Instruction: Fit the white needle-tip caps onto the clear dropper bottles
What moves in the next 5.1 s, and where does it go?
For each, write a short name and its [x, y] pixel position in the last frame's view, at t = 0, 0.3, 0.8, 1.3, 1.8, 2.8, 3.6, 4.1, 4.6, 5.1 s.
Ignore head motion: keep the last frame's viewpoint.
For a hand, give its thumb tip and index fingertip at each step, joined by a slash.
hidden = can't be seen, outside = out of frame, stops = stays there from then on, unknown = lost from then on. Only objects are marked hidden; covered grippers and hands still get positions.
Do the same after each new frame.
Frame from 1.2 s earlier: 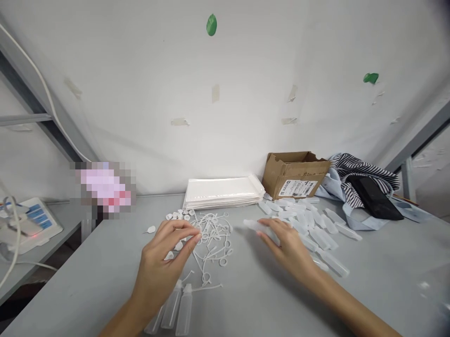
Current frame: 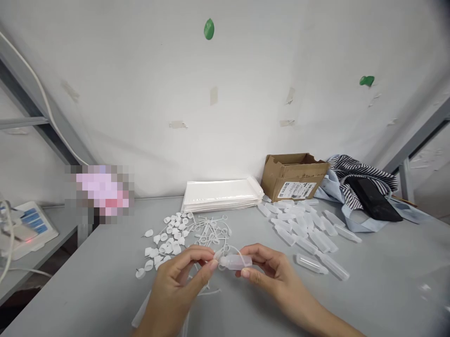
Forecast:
clear dropper bottle: [236, 262] [235, 263] [234, 264] [232, 271] [233, 273] [195, 244] [209, 267] [219, 279] [220, 280] [210, 289]
white tethered ring cap: [231, 249] [219, 258] [224, 252] [229, 249] [235, 245] [201, 218] [220, 245] [225, 257] [228, 263] [221, 272]
white tethered ring cap: hidden hidden hidden hidden hidden [201, 280] [229, 247] stops
left hand: [215, 260]/[214, 264] [216, 257]/[215, 263] [217, 255]/[220, 258] [223, 264]/[227, 263] [215, 275]/[232, 258] [202, 252]/[195, 223] [209, 280]/[214, 240] [217, 292]/[228, 258] [214, 292]/[226, 258] [197, 302]/[216, 278]
right hand: [239, 268]/[236, 262] [238, 270]/[234, 264] [236, 274]/[230, 270] [231, 285]/[225, 282] [225, 293]/[226, 289] [215, 297]/[209, 284] [239, 260]/[232, 231] [240, 283]/[225, 256] [240, 270]/[224, 268] [245, 275]/[222, 278]

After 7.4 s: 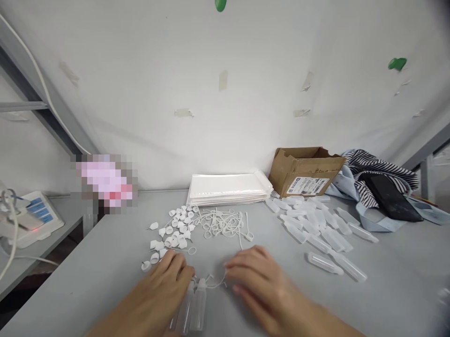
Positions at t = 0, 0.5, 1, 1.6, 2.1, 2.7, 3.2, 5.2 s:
clear dropper bottle: [325, 264] [325, 264] [325, 264] [325, 264] [325, 264] [315, 258] [265, 239] [232, 289]
white tethered ring cap: hidden hidden hidden hidden [188, 241] [193, 231] [184, 243] [235, 292]
left hand: [174, 325]/[194, 286] [178, 315]/[197, 295] [183, 316]/[197, 296] [186, 248]/[190, 256] [187, 250]/[188, 265] [192, 232]/[189, 242] [181, 226]/[182, 241] [222, 264]/[220, 296]
right hand: [239, 282]/[225, 277] [194, 332]/[200, 282] [199, 321]/[201, 291] [252, 243]/[243, 244] [299, 221]/[294, 226] [327, 263]/[308, 256] [274, 241]/[262, 226] unknown

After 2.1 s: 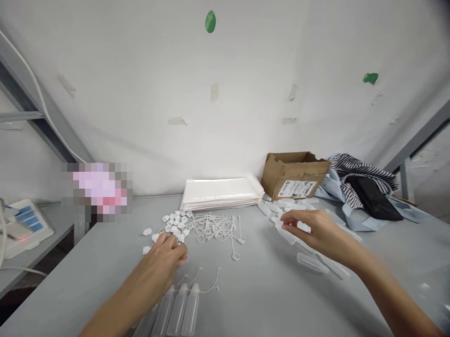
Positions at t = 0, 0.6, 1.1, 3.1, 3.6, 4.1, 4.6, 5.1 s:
clear dropper bottle: [312, 263] [302, 258] [251, 241] [220, 290] [226, 281] [219, 289] [210, 310] [207, 314]
white tethered ring cap: [181, 246] [184, 236] [175, 247] [226, 294] [242, 252] [237, 267] [220, 288] [215, 292]
left hand: [180, 255]/[181, 270] [183, 236]/[181, 247] [172, 231]/[174, 245] [212, 266]/[211, 298] [225, 305]/[224, 257] [208, 301]/[225, 268] [200, 323]/[221, 287] [196, 333]/[213, 297]
right hand: [286, 223]/[282, 228] [314, 262]/[296, 257] [261, 243]/[251, 228] unknown

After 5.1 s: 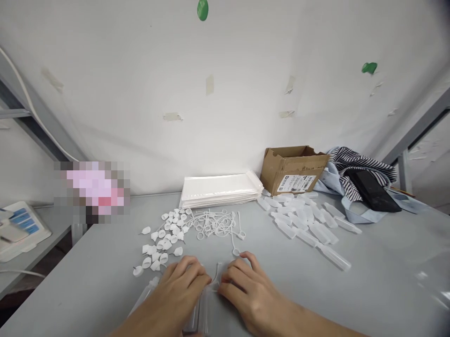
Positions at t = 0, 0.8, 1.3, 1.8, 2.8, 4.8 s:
white tethered ring cap: [216, 288] [227, 285] stops
white tethered ring cap: hidden hidden [238, 233] [240, 237] [233, 249] [235, 287]
left hand: [198, 329]/[214, 293] [199, 297]/[213, 275] [219, 307]/[215, 257] [213, 273]/[206, 284] [202, 259]/[205, 232] unknown
right hand: [230, 284]/[220, 293] [277, 220]/[271, 216] [248, 241]/[239, 234] [254, 237]/[244, 240] [251, 249]/[250, 254] [234, 286]/[235, 289]

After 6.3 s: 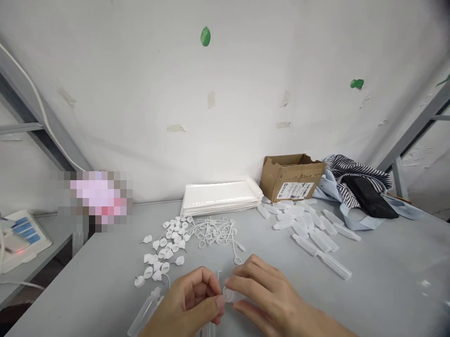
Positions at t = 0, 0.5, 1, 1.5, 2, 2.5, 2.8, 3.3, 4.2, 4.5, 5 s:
clear dropper bottle: [233, 296] [233, 297] [241, 301] [237, 306] [231, 302] [235, 309] [230, 307] [225, 311] [220, 315] stops
white tethered ring cap: [226, 295] [228, 296] [251, 272] [254, 280] [254, 287] [251, 276] [247, 274] [239, 284] hidden hidden [217, 279]
left hand: [228, 296]/[219, 300] [232, 305]/[223, 307] [232, 321]/[232, 271] [231, 316]/[232, 280] [223, 302]/[231, 277] [226, 312]/[233, 285] [227, 319]/[230, 283] [220, 327]/[228, 294] [225, 329]/[222, 295] outside/[222, 287] [179, 249]/[181, 253]
right hand: [237, 301]/[224, 290] [237, 303]/[221, 289] [245, 288]/[228, 285] [241, 294]/[226, 298] [237, 318]/[226, 283] [237, 288]/[238, 289] [240, 278]/[243, 256] [237, 284]/[237, 287] [233, 288]/[226, 298] [233, 289]/[225, 296] [271, 229]/[262, 231]

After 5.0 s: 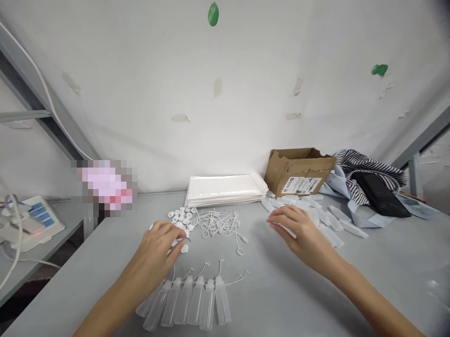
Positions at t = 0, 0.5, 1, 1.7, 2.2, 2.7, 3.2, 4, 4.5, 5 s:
clear dropper bottle: [287, 220] [287, 220] [287, 220] [284, 223] [284, 223] [274, 222] [246, 255] [236, 274] [234, 276] [237, 284]
white tethered ring cap: hidden hidden [205, 233] [191, 234] [190, 225] [193, 221] [202, 253] [221, 275] [239, 281] [252, 258]
left hand: [183, 238]/[185, 242] [201, 238]/[209, 237] [198, 241]/[200, 251] [191, 237]/[197, 236] [184, 232]/[187, 233] [182, 227]/[182, 231] [202, 233]/[203, 239] [223, 254]/[225, 263] [226, 263]/[236, 270] [233, 300]/[237, 258]
right hand: [275, 223]/[266, 224] [301, 222]/[300, 229] [303, 224]/[295, 221] [288, 226]/[278, 225] [291, 225]/[279, 225] [272, 226]/[262, 218] [250, 259]/[235, 251] [237, 281]/[225, 259] [235, 282]/[218, 263] [235, 279]/[228, 260]

